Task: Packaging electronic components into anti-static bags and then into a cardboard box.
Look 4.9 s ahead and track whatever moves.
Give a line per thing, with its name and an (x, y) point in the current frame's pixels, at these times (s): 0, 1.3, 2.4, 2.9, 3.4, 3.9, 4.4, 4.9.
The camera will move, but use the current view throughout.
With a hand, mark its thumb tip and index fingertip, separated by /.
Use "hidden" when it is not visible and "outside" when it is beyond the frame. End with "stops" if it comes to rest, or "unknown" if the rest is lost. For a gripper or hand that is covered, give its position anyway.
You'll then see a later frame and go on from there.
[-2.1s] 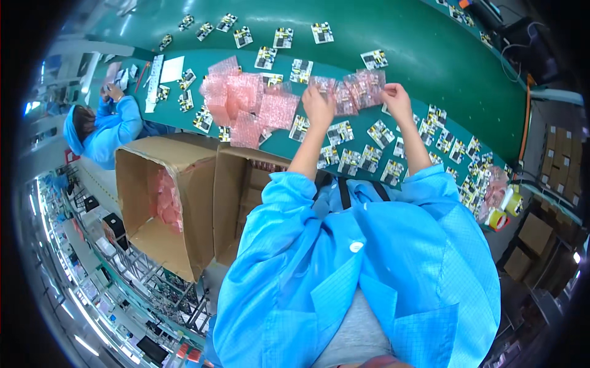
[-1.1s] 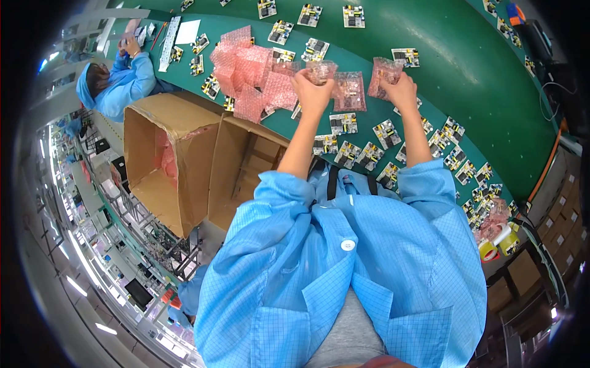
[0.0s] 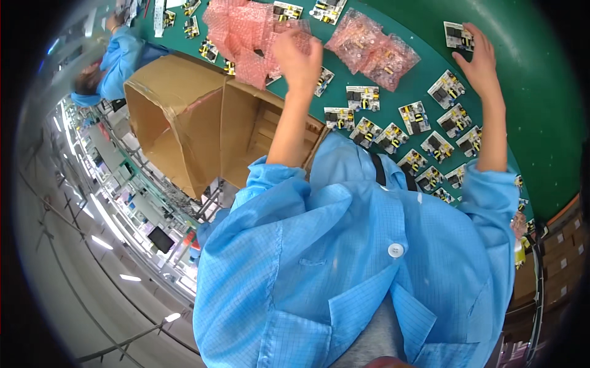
circuit board with yellow parts: (459, 36) (503, 73) (490, 54) (482, 53) (491, 62) (478, 96) (448, 131) (389, 100)
pink bubble bag: (289, 44) (433, 21) (450, 27) (461, 35) (472, 49) (466, 80) (442, 100) (386, 77)
left hand: (324, 40)/(301, 28) (443, 32)/(447, 30) (456, 40)/(458, 33) (464, 37)/(466, 33) (476, 50)/(478, 46) (467, 73)/(470, 66) (447, 119)/(455, 114) (387, 87)/(378, 49)
right hand: (459, 50)/(468, 24) (486, 81)/(502, 78) (478, 60)/(482, 47) (473, 61)/(479, 47) (480, 67)/(494, 63) (472, 91)/(486, 86) (447, 116)/(468, 105) (406, 94)/(424, 72)

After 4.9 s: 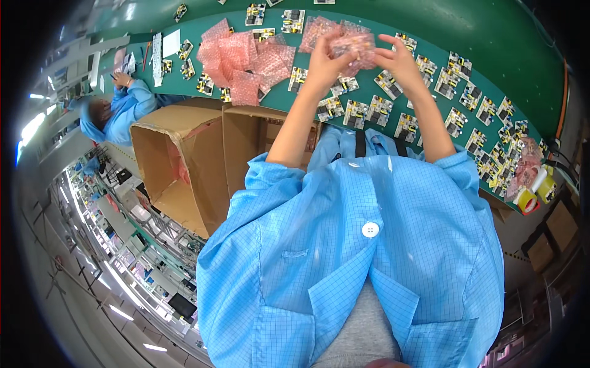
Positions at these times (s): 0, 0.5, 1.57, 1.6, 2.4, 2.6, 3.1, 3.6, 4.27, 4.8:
stack of boards in pink bubble bags: (316, 34) (316, 41) (312, 103) (310, 108) (269, 156) (272, 140) (272, 133) (273, 134) (273, 134) hidden
bunch of boards in pink bubble bags: (355, 37) (348, 47) (375, 89) (372, 91) (285, 149) (288, 137) (290, 134) (292, 137) hidden hidden
circuit board with yellow parts: (353, 48) (332, 44) hidden hidden hidden hidden hidden hidden hidden hidden
pink bubble bag: (350, 48) (330, 44) hidden hidden hidden hidden hidden hidden hidden hidden
left hand: (354, 53)/(337, 31) (314, 41)/(294, 31) (303, 113)/(311, 85) (303, 121)/(309, 90) (267, 151)/(267, 147) (276, 140)/(272, 138) (277, 137)/(268, 131) (289, 145)/(286, 143) (284, 99)/(280, 100) (272, 85)/(275, 92)
right hand: (371, 54)/(379, 37) (343, 50)/(350, 43) (370, 90)/(370, 68) (368, 92)/(371, 71) (276, 147)/(291, 137) (280, 137)/(295, 130) (288, 136)/(298, 129) (290, 154)/(288, 152) (367, 95)/(365, 92) (436, 44)/(437, 42)

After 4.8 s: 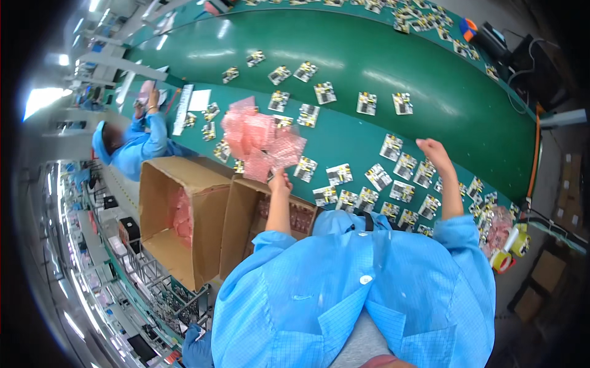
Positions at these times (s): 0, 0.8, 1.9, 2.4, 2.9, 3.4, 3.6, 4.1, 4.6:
circuit board with yellow parts: (402, 103) (404, 109) (364, 150) (362, 134) (367, 136) (365, 134) (364, 131) (361, 134) (365, 141)
pink bubble bag: (286, 150) (282, 154) (331, 138) (332, 138) (333, 143) (334, 135) (337, 137) (335, 134) (350, 140)
left hand: (281, 166)/(282, 173) (279, 167)/(280, 172) (340, 139)/(341, 136) (341, 142)/(339, 140) (335, 135)/(332, 132) (346, 137)/(344, 134) (349, 138)/(348, 135) (346, 138)/(345, 135) (354, 141)/(352, 137)
right hand: (418, 142)/(419, 140) (397, 112)/(410, 105) (373, 144)/(373, 141) (368, 140)/(374, 135) (373, 144)/(380, 139) (371, 144)/(375, 137) (370, 142)/(375, 135) (369, 142)/(373, 133) (370, 147)/(374, 140)

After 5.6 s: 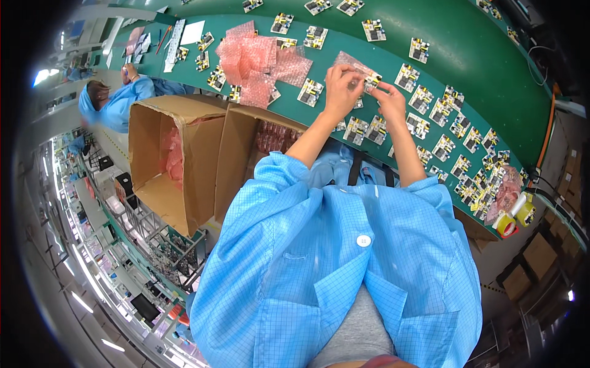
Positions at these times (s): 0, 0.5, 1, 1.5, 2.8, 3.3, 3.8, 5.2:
circuit board with yellow parts: (369, 81) (347, 75) (357, 66) (377, 64) (342, 53) (342, 53) (342, 53) hidden
pink bubble bag: (355, 71) (328, 66) (335, 56) (369, 53) (342, 54) (342, 54) (342, 54) hidden
circuit board with yellow parts: (419, 50) (419, 50) (419, 50) (419, 50) (443, 67) (397, 65) (385, 75) (395, 87)
pink bubble bag: (291, 68) (291, 68) (291, 68) (291, 68) (289, 64) (300, 59) (354, 73) (378, 87)
left hand: (361, 84)/(360, 80) (338, 78)/(336, 75) (349, 71)/(347, 67) (375, 72)/(374, 67) (311, 64)/(302, 58) (311, 72)/(305, 66) (357, 86)/(361, 78) (379, 77)/(378, 75)
right hand: (370, 87)/(377, 84) (353, 85)/(363, 80) (366, 77)/(378, 77) (389, 79)/(395, 77) (440, 63)/(458, 67) (397, 66)/(408, 64) (390, 82)/(398, 81) (405, 95)/(411, 89)

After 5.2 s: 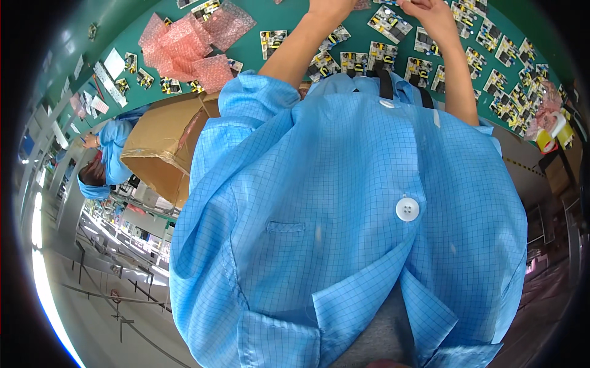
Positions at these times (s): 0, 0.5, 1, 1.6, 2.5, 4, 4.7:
circuit board with yellow parts: (385, 2) outside outside (389, 3) (366, 30) hidden hidden
pink bubble bag: (360, 4) (363, 1) (361, 1) (369, 4) (356, 36) hidden hidden
pink bubble bag: (228, 24) (228, 24) (228, 24) (228, 24) (228, 24) (228, 24) (244, 32)
left hand: outside outside outside (354, 9)/(353, 8) (358, 14)/(358, 7) outside (251, 23)/(244, 25)
right hand: (404, 3)/outside outside outside (404, 1)/outside (376, 25)/(378, 9) unknown

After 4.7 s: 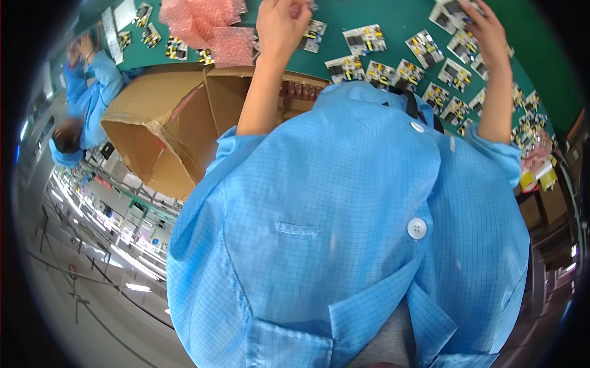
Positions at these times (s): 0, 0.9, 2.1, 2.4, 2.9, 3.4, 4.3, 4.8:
circuit board with yellow parts: (449, 13) (430, 21) (423, 17) (428, 20) (422, 35) (385, 17) outside outside
pink bubble bag: (295, 9) (405, 19) (403, 17) (411, 24) (407, 35) (381, 18) outside outside
circuit board with yellow parts: hidden hidden hidden hidden hidden hidden (499, 4) (471, 49)
pink bubble bag: hidden (217, 4) (217, 4) (217, 4) hidden hidden (218, 1) outside
left hand: (309, 3)/(300, 3) (394, 22)/(393, 15) (394, 10)/(394, 6) (415, 17)/(415, 10) (415, 34)/(417, 26) (369, 4)/outside outside outside
right hand: (465, 2)/outside (434, 19)/(443, 18) (437, 28)/(439, 12) (438, 32)/(438, 18) (429, 39)/(432, 25) (400, 12)/(393, 5) outside (479, 40)/(477, 36)

